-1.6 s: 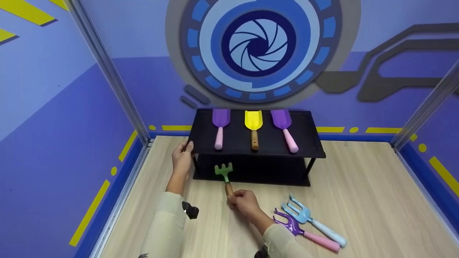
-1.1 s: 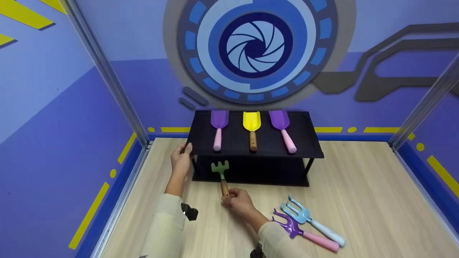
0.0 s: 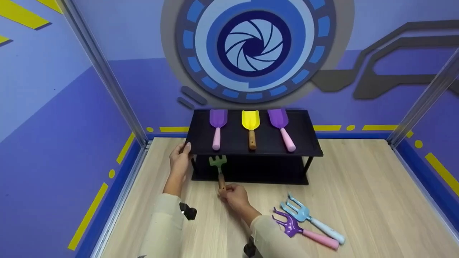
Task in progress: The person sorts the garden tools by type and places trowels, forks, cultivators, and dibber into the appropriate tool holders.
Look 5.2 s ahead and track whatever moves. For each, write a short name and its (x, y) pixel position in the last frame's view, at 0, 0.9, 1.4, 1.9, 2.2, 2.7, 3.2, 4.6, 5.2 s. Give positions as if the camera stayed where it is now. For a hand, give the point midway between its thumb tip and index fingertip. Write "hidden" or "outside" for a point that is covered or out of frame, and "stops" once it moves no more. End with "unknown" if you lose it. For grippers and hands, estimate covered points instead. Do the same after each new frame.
green hand rake with wooden handle: (220, 173) (221, 171) (220, 170) (220, 169) (219, 167) (220, 165) (219, 163) stops

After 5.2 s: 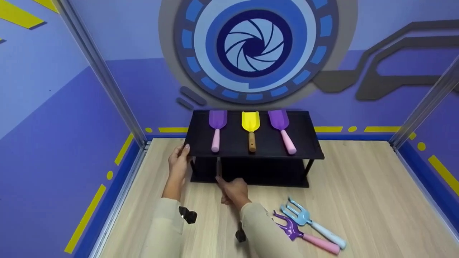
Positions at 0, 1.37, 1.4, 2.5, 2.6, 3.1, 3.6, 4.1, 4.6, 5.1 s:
right hand: (223, 188) (234, 192) (235, 192) (296, 202) (298, 204) (313, 215) (318, 225) (320, 231) (320, 224) (319, 220)

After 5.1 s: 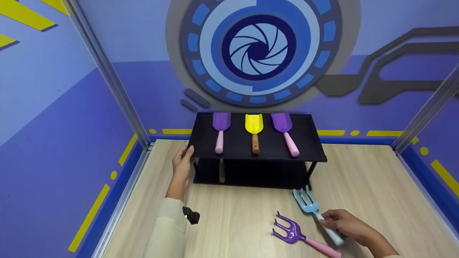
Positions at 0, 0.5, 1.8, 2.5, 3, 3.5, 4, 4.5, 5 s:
light blue hand fork: (319, 216) (317, 215) (305, 212) (294, 209) (286, 206) (279, 204) (275, 201) (271, 199) (269, 197)
right hand: (322, 223) (323, 224) (308, 219) (298, 216) (289, 212) (281, 208) (277, 205) (272, 204) (271, 204)

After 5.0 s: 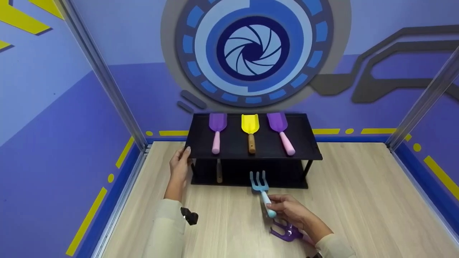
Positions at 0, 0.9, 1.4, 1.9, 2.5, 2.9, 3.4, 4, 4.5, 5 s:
light blue hand fork: (265, 195) (263, 193) (262, 193) (261, 192) (261, 191) (259, 190) (256, 189) (254, 187) stops
right hand: (268, 203) (267, 203) (267, 205) (266, 205) (264, 206) (262, 206) (259, 205) (256, 205) stops

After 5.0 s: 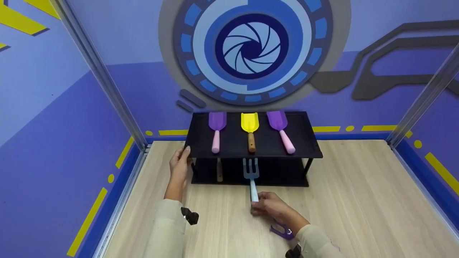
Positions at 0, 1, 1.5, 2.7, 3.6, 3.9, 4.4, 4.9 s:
light blue hand fork: (252, 183) (252, 181) (251, 180) (250, 175) (250, 172) stops
right hand: (255, 204) (253, 202) (252, 201) (251, 195) (252, 192) stops

